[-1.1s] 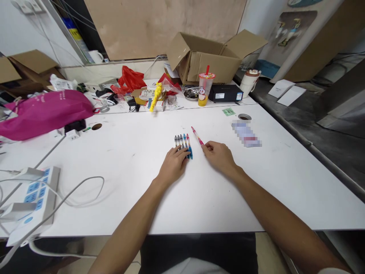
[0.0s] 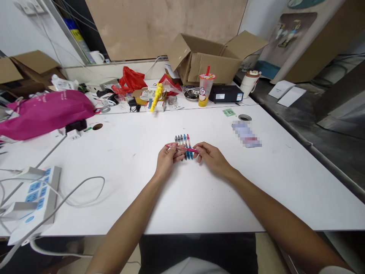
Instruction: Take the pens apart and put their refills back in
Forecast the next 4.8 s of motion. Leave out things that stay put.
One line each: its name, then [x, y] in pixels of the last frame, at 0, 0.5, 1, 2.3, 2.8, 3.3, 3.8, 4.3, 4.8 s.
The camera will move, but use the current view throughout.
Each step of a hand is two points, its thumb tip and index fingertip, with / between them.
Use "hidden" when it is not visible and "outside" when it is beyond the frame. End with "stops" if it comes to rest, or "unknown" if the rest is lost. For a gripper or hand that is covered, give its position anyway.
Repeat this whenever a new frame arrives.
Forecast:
pink pen: [184, 150] [182, 149] [182, 150] [172, 145] [173, 144] [166, 143] [178, 146] stops
left hand: [177, 143]/[178, 146] [176, 143]/[177, 147] [174, 144]/[174, 147] [165, 139]/[164, 144] [167, 139]/[167, 143] [161, 138]/[163, 141] [178, 143]/[178, 145] [172, 140]/[172, 143] [174, 141]/[174, 144]
right hand: [196, 150]/[194, 149] [196, 150]/[195, 149] [194, 152]/[193, 145] [203, 140]/[203, 145] [198, 145]/[200, 149] [199, 144]/[201, 148] [194, 149]/[196, 153] [199, 148]/[196, 145] [198, 151]/[192, 148]

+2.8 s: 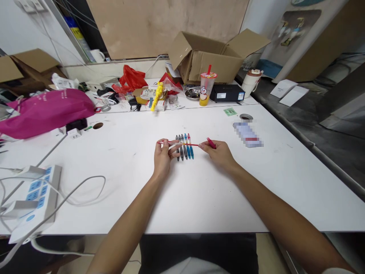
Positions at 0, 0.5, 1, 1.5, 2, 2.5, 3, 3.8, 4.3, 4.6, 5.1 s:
pink pen: [174, 143] [166, 142] [179, 145] [177, 144] [178, 146] [184, 149] [183, 149] [182, 149] [177, 148] [174, 152] [182, 151]
left hand: [168, 138]/[168, 142] [162, 137]/[164, 140] [179, 142]/[179, 144] [173, 139]/[173, 143] [175, 141]/[175, 143] [182, 143]/[181, 145] [182, 145]/[179, 147] [180, 144]/[178, 146] [170, 141]/[163, 138] [171, 141]/[164, 137] [178, 143]/[169, 133]
right hand: [200, 144]/[201, 148] [200, 143]/[202, 147] [195, 148]/[197, 152] [201, 147]/[197, 144] [199, 151]/[193, 148] [196, 150]/[195, 153] [195, 151]/[194, 154] [194, 153]/[192, 154] [196, 152]/[193, 153] [195, 153]/[195, 157] [188, 165]/[191, 171]

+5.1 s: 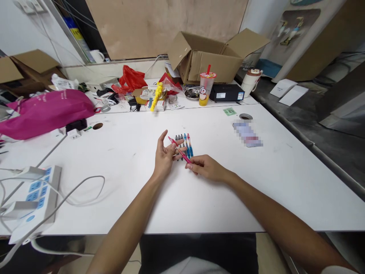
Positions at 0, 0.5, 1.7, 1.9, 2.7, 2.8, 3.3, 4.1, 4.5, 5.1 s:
pen with pink top and blue grip: [190, 145] [190, 145] [192, 144] [200, 142] [183, 150] [183, 150] [184, 149] [180, 147] [173, 144] [175, 145]
pink pen: [180, 151] [199, 143] stops
left hand: [178, 143]/[168, 133] [176, 146]/[178, 144] [179, 147]/[180, 147] [178, 145]/[179, 146] [178, 141]/[180, 146] [177, 140]/[180, 146] [177, 141]/[180, 146] [170, 139]/[174, 145] [163, 138]/[167, 143] [169, 138]/[172, 143]
right hand: [188, 165]/[190, 171] [199, 154]/[208, 163] [195, 151]/[191, 148] [203, 144]/[198, 140] [193, 156]/[190, 159] [193, 156]/[190, 156] [194, 152]/[193, 148] [196, 151]/[195, 150] [208, 140]/[208, 142] [196, 148]/[196, 151]

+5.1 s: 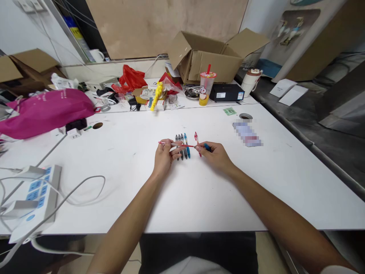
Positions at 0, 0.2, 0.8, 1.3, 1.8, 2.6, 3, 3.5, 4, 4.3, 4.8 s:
pen with pink top and blue grip: [176, 145] [176, 145] [167, 143] [175, 146] [176, 146] [187, 151] [183, 149] [182, 149] [182, 149] [183, 150] [177, 154]
left hand: [170, 138]/[172, 143] [170, 138]/[172, 142] [163, 136]/[165, 141] [170, 138]/[170, 144] [170, 139]/[170, 143] [183, 144]/[181, 147] [182, 143]/[181, 147] [181, 143]/[178, 145] [180, 143]/[178, 146] [177, 143]/[171, 139] [177, 143]/[171, 135]
right hand: [196, 148]/[196, 151] [197, 147]/[196, 151] [199, 145]/[199, 148] [201, 144]/[197, 148] [196, 153]/[191, 150] [193, 154]/[194, 153] [194, 152]/[194, 155] [195, 151]/[194, 153] [193, 152]/[196, 158] [195, 150]/[194, 157] [192, 161]/[188, 155]

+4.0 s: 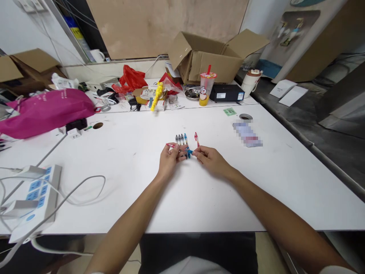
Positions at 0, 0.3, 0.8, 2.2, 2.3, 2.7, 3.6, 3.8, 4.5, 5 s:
pen with pink top and blue grip: [182, 149] [183, 150] [177, 155] [195, 143] stops
left hand: [180, 144]/[178, 146] [177, 143]/[171, 140] [177, 143]/[171, 135] [181, 146]/[183, 147] [181, 146]/[183, 147] [181, 146]/[183, 147] [177, 141]/[178, 143] [178, 142]/[177, 145] stops
right hand: [193, 153]/[196, 159] [195, 151]/[194, 157] [192, 161]/[188, 155] [190, 161]/[183, 151] [189, 160]/[182, 153] [193, 154]/[187, 151] [193, 152]/[187, 157] [192, 156]/[188, 160] [194, 153]/[192, 149] [193, 153]/[193, 147]

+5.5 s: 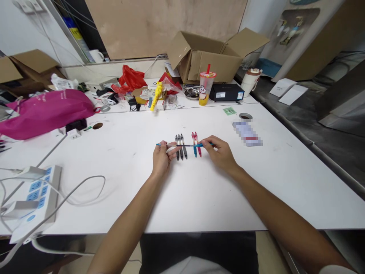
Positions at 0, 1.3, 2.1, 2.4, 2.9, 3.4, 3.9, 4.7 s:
blue pen: [176, 145] [169, 143] [175, 145] [175, 145] [181, 147] stops
left hand: [165, 140]/[167, 144] [163, 139]/[165, 141] [172, 139]/[172, 143] [169, 138]/[170, 142] [175, 140]/[175, 143] [179, 143]/[178, 144] stops
right hand: [203, 142]/[200, 145] [198, 146]/[199, 148] [198, 146]/[197, 151] [197, 149]/[195, 150] [195, 153]/[191, 146] [195, 152]/[193, 150] [194, 152]/[194, 151] [194, 151]/[195, 153]

